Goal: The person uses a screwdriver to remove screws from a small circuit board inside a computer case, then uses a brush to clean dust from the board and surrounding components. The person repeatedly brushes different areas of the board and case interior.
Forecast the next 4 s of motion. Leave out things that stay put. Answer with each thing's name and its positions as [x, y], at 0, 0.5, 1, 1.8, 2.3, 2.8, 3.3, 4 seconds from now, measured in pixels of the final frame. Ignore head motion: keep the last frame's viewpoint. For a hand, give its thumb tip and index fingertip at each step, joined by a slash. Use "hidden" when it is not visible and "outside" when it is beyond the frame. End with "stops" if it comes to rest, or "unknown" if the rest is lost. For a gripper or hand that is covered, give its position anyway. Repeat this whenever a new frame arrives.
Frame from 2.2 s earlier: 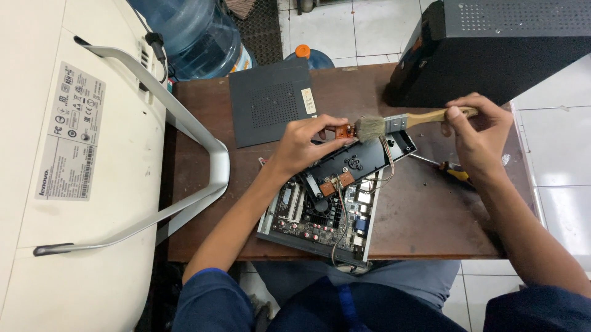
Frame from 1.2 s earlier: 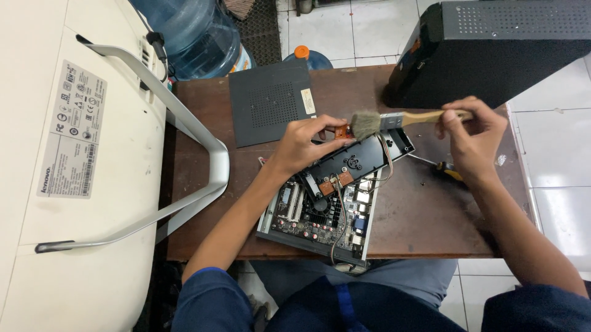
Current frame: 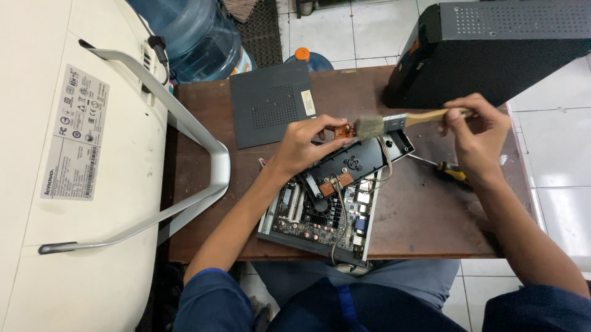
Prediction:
wooden-handled paintbrush: [410, 120] [416, 115] [386, 138] [405, 127] [400, 132] [404, 130] [406, 128] [412, 123]
left hand: [346, 143]/[343, 125] [347, 145]/[341, 126] [344, 145]/[347, 128] [345, 147]/[346, 128] [342, 147]/[344, 127] [345, 146]/[343, 129] [345, 146]/[343, 125] [334, 124]/[338, 125]
right hand: [447, 109]/[444, 110] [456, 105]/[451, 107] [423, 137]/[425, 129] [439, 120]/[443, 125] [440, 128]/[438, 139] [443, 126]/[442, 137] [448, 124]/[448, 134] [456, 118]/[460, 123]

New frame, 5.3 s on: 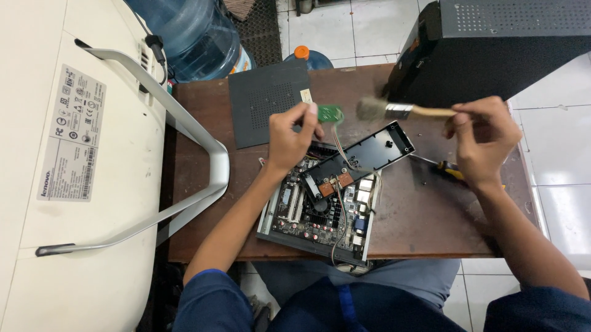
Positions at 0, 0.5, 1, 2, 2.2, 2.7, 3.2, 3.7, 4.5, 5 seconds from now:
wooden-handled paintbrush: [416, 111] [459, 127] [412, 127] [392, 125] [390, 131] [398, 137] [429, 128] [402, 186] [418, 199] [432, 203]
small green and orange circuit board with wires: [328, 114] [316, 101] [341, 118] [329, 106] [329, 114] [329, 112] [329, 116] [325, 113] [296, 93] [304, 95]
left hand: [314, 111]/[322, 126] [299, 101]/[316, 113] [329, 118]/[334, 111] [337, 128]/[329, 93] [337, 131]/[338, 99] [339, 133]/[337, 109] [342, 137]/[336, 107] [336, 126]/[333, 101] [309, 99]/[295, 72] [322, 108]/[320, 89]
right hand: [460, 107]/[456, 111] [456, 120]/[430, 125] [433, 123]/[425, 119] [419, 134]/[426, 128] [421, 134]/[425, 132] [433, 131]/[431, 135] [447, 123]/[439, 125] [390, 159]/[413, 160] [417, 136]/[441, 159] [418, 141]/[444, 162]

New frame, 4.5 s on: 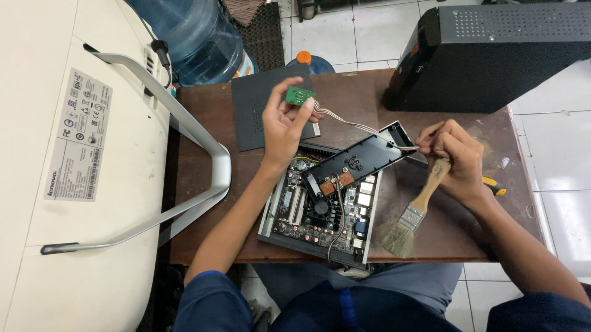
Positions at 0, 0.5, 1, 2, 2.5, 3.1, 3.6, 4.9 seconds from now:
wooden-handled paintbrush: [420, 203] [434, 207] [424, 223] [406, 142] [386, 135] [391, 135] [394, 140] [389, 139]
small green and orange circuit board with wires: [299, 97] [308, 99] [302, 98] [311, 100] [321, 109] [320, 108] [312, 107] [306, 102]
left hand: [312, 103]/[298, 77] [325, 112]/[323, 93] [328, 115]/[316, 93] [337, 126]/[328, 95] [336, 134]/[337, 104] [333, 123]/[334, 100] [331, 120]/[328, 103] [327, 119]/[321, 100]
right hand: [419, 140]/[444, 164] [420, 145]/[446, 166] [405, 163]/[430, 178] [432, 142]/[423, 139] [418, 143]/[414, 140] [423, 144]/[422, 139] [429, 147]/[424, 144] [421, 149]/[420, 141]

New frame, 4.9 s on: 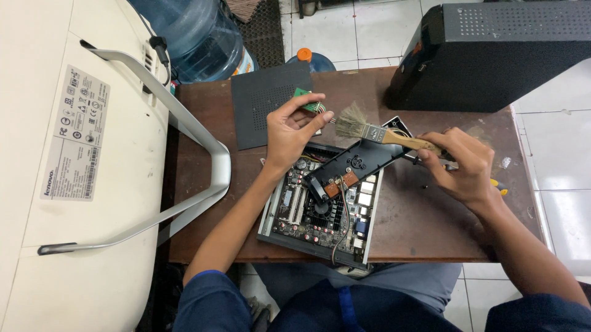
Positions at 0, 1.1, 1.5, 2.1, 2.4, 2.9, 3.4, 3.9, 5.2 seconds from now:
wooden-handled paintbrush: [391, 137] [396, 136] [395, 135] [398, 136] [408, 129] [409, 136] [413, 143] [403, 143] [417, 121]
small green and orange circuit board with wires: [307, 100] [302, 92] [310, 110] [299, 116] [294, 120] [273, 118] hidden hidden hidden
left hand: [328, 117]/[322, 98] [327, 115]/[329, 107] [327, 127]/[341, 116] [338, 131]/[335, 134] [335, 131]/[340, 129] [316, 117]/[336, 122] [331, 126]/[341, 128] [332, 127]/[340, 132] [319, 120]/[325, 119]
right hand: [423, 148]/[422, 140] [428, 142]/[427, 139] [427, 142]/[427, 140] [433, 139]/[432, 140] [442, 130]/[438, 136] [445, 137]/[442, 140] [451, 132]/[446, 140] [436, 138]/[433, 141] [452, 128]/[448, 126]

